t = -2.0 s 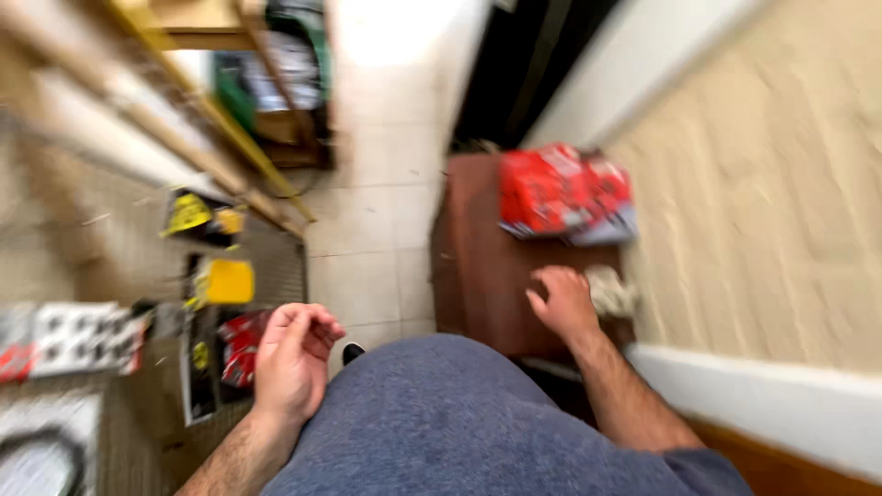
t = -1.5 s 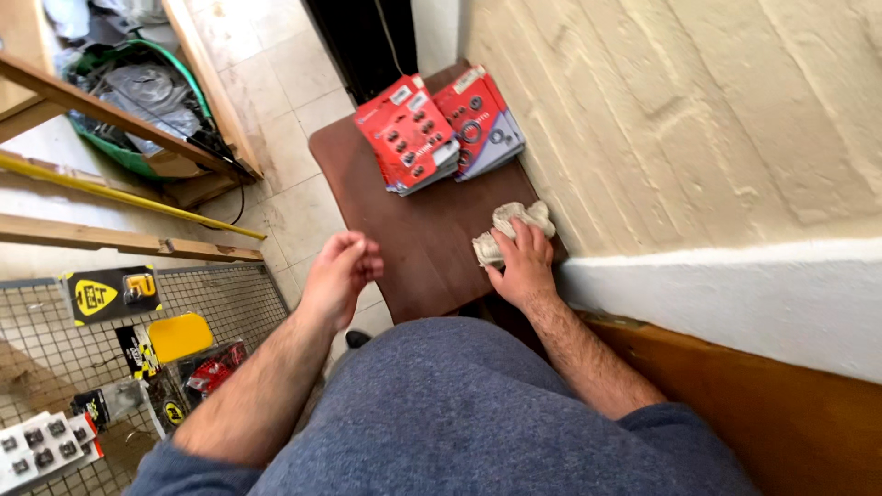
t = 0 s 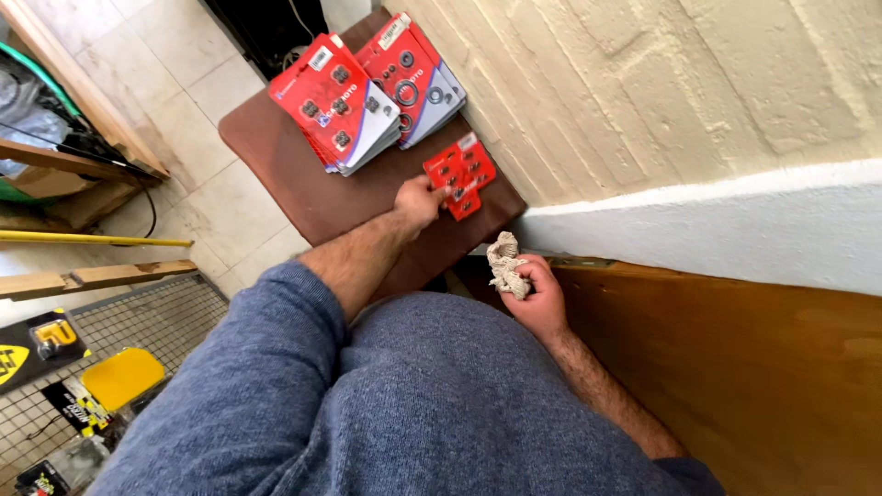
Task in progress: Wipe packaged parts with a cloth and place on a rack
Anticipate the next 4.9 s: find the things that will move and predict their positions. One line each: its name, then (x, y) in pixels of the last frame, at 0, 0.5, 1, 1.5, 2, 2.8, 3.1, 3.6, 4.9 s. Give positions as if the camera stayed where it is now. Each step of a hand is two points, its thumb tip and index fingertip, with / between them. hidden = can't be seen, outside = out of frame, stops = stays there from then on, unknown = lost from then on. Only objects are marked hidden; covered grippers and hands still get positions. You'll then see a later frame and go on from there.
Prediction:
off-white cloth rag: (507, 266) (514, 269) (510, 269) (521, 271) (533, 274) (524, 266) (528, 248) (518, 238) (86, 378)
red and white valve seal pack: (335, 103) (335, 103) (341, 111) (343, 112) (463, 169) stops
red Catimoto oil seal pack: hidden hidden hidden hidden (335, 101) (341, 104) (340, 109) (287, 118) (62, 342)
left hand: (449, 190)/(445, 196) (434, 196)/(422, 207) (323, 122)/(323, 134) (302, 128)/(306, 133) (434, 174)/(433, 179) (338, 128)/(318, 140) (328, 135)/(322, 143) (269, 167)/(259, 148) (79, 400)/(139, 381)
right hand: (501, 287)/(516, 277) (507, 289)/(520, 277) (504, 288)/(517, 277) (511, 292)/(527, 279) (524, 296)/(542, 284) (522, 287)/(540, 263) (530, 264)/(550, 241) (515, 251)/(537, 208) (129, 369)/(102, 349)

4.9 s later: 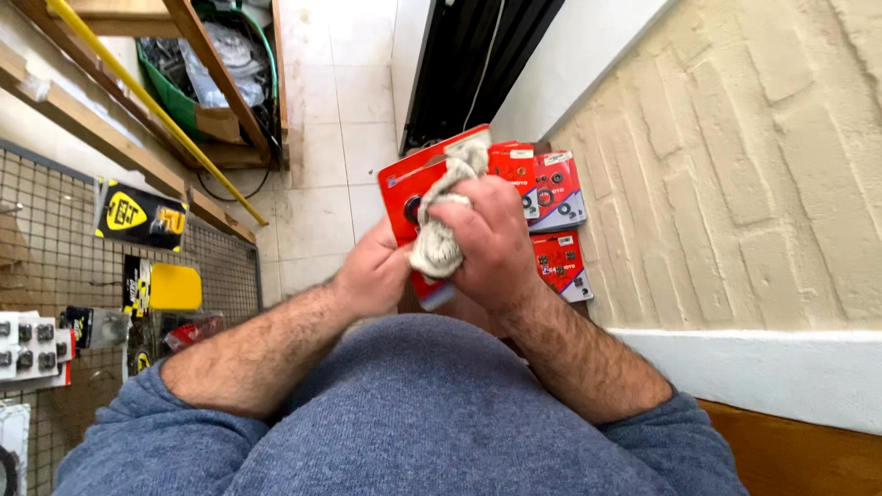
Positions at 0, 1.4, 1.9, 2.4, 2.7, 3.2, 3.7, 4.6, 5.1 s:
off-white cloth rag: (444, 214) (430, 245) (545, 260) (600, 363) (598, 370) (601, 377) (599, 385) (548, 246) (469, 205)
red Catimoto oil seal pack: (418, 193) (393, 274) (487, 291) (477, 277) (470, 282) (470, 291) stops
red Catimoto oil seal pack: (514, 176) (514, 176) (514, 176) (514, 176) (514, 176) (508, 188) (497, 186) (515, 225) (441, 208)
left hand: (434, 222)/(457, 235) (396, 236)/(461, 232) (490, 264)/(480, 227) (467, 275)/(459, 265) (458, 282)/(448, 275) (507, 200)/(478, 198) (492, 196)/(474, 201) (496, 251)/(508, 218) (426, 238)/(449, 206)
right hand: (417, 234)/(429, 210) (418, 285)/(415, 255) (520, 270)/(537, 251) (594, 364)/(615, 355) (595, 372)/(618, 361) (598, 383)/(621, 371) (597, 386)/(618, 374) (531, 262)/(561, 230) (453, 211)/(474, 184)

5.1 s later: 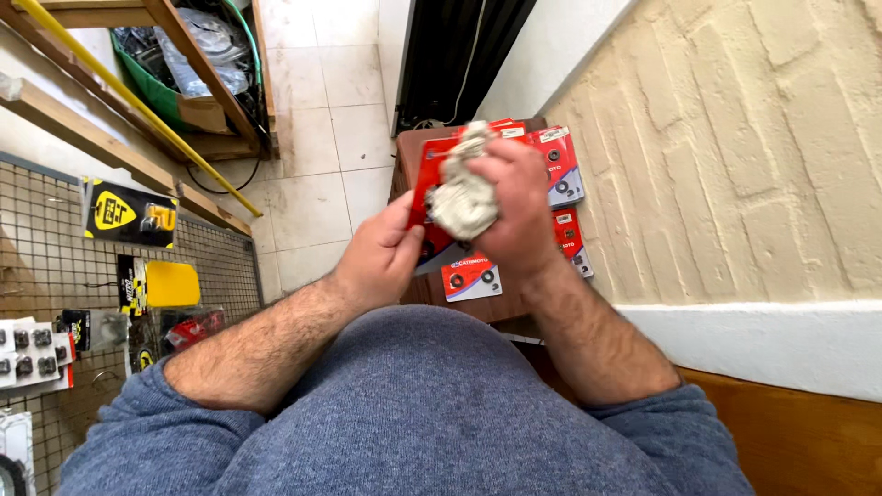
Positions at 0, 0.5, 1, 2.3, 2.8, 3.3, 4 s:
off-white cloth rag: (463, 189) (448, 200) (438, 303) (498, 275) (469, 229) (483, 222) (585, 313)
red Catimoto oil seal pack: (434, 193) (417, 174) (471, 221) (465, 225) (470, 277) (450, 273) (475, 261)
left hand: (419, 226)/(442, 191) (388, 207)/(405, 184) (435, 231)/(445, 213) (428, 228)/(443, 194) (456, 261)/(525, 272) (403, 261)/(463, 262) (453, 266)/(444, 254)
right hand: (446, 196)/(467, 166) (438, 209)/(443, 184) (428, 303)/(420, 291) (474, 294)/(492, 260) (442, 268)/(448, 232) (467, 252)/(483, 210) (579, 320)/(598, 300)

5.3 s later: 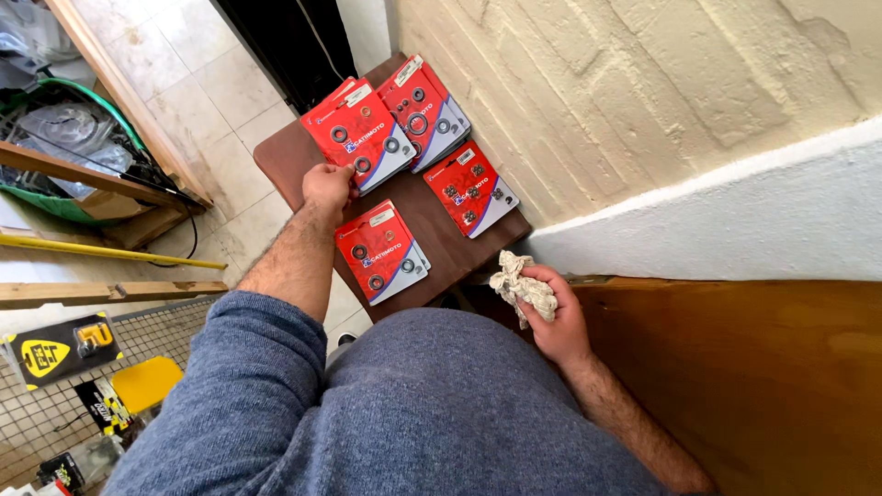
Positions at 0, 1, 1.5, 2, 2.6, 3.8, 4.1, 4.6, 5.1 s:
off-white cloth rag: (521, 288) (477, 281) (286, 254) (209, 327) (234, 354) (256, 322) (318, 244) (209, 387) (191, 393)
red Catimoto oil seal pack: (360, 136) (300, 209) (286, 307) (177, 309) (128, 326) (66, 340) (56, 353) outside (201, 318)
left hand: (351, 166)/(346, 173) (306, 220)/(303, 198) (324, 280)/(320, 236) (240, 325)/(245, 298) (165, 306)/(203, 274) (109, 312)/(162, 260) (86, 297)/(116, 271) (154, 289)/(162, 282) (253, 248)/(265, 245)
right hand: (519, 296)/(527, 268) (483, 290)/(481, 261) (285, 282)/(276, 250) (211, 346)/(193, 322) (226, 369)/(214, 354) (255, 342)/(245, 325) (309, 259)/(309, 241) (224, 409)/(193, 400) (173, 448)/(114, 448)

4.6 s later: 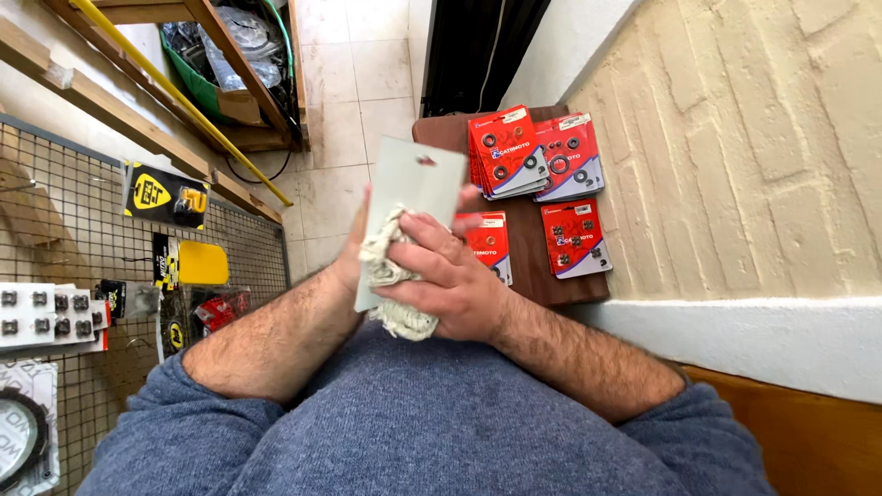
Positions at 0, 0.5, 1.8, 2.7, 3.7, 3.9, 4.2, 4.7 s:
off-white cloth rag: (394, 280) (382, 277) (592, 313) (606, 341) (508, 175) (590, 170) (479, 216) (424, 231)
red Catimoto oil seal pack: (412, 214) (442, 223) (498, 249) (504, 259) stops
red Catimoto oil seal pack: (509, 150) (509, 150) (509, 150) (506, 153) (471, 209) (447, 204) (448, 212) (453, 178)
left hand: (416, 184)/(472, 179) (453, 195)/(446, 198) (459, 238)/(441, 232) (488, 161)/(476, 162) (441, 211)/(463, 182) (405, 204)/(426, 176) (410, 211)/(431, 182) (411, 193)/(426, 175)
right hand: (390, 304)/(386, 282) (339, 313)/(324, 286) (590, 317)/(599, 302) (603, 345)/(611, 328) (486, 196)/(496, 172) (577, 175)/(590, 154) (463, 232)/(469, 212) (417, 245)/(415, 230)

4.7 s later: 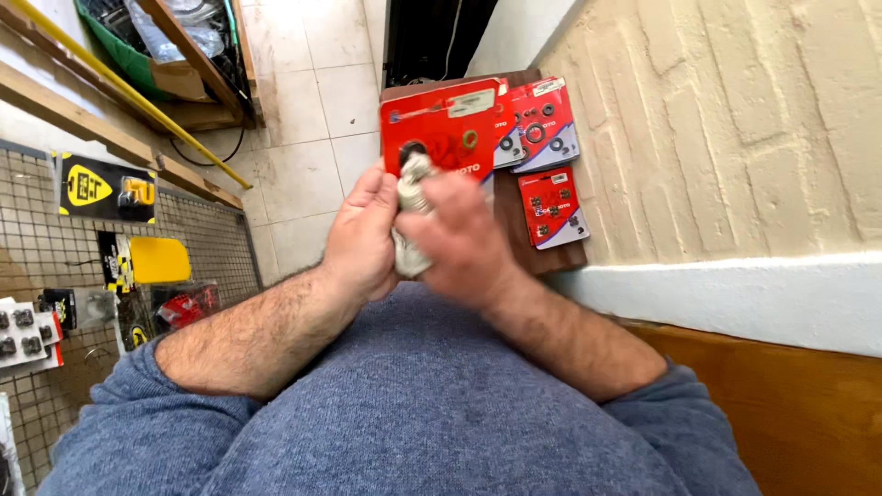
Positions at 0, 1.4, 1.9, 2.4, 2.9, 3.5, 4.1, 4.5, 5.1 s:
off-white cloth rag: (412, 214) (449, 228) (433, 225) (475, 221) (571, 226) (558, 280) (576, 291) (587, 307) (596, 309)
red Catimoto oil seal pack: (441, 154) (412, 202) (460, 252) (443, 265) (450, 228) (459, 233) (466, 235) stops
left hand: (395, 172)/(408, 151) (437, 201)/(459, 150) (456, 234)/(502, 227) (391, 258)/(437, 245) (434, 228)/(430, 215) (442, 237)/(423, 239) (455, 182)/(432, 191) (477, 143)/(452, 151) (457, 135)/(462, 132)
right hand: (405, 229)/(402, 213) (435, 267)/(444, 228) (420, 288)/(418, 256) (467, 303)/(452, 222) (565, 235)/(577, 206) (552, 287)/(558, 262) (570, 296)/(575, 270) (582, 314)/(589, 290) (590, 315)/(600, 290)

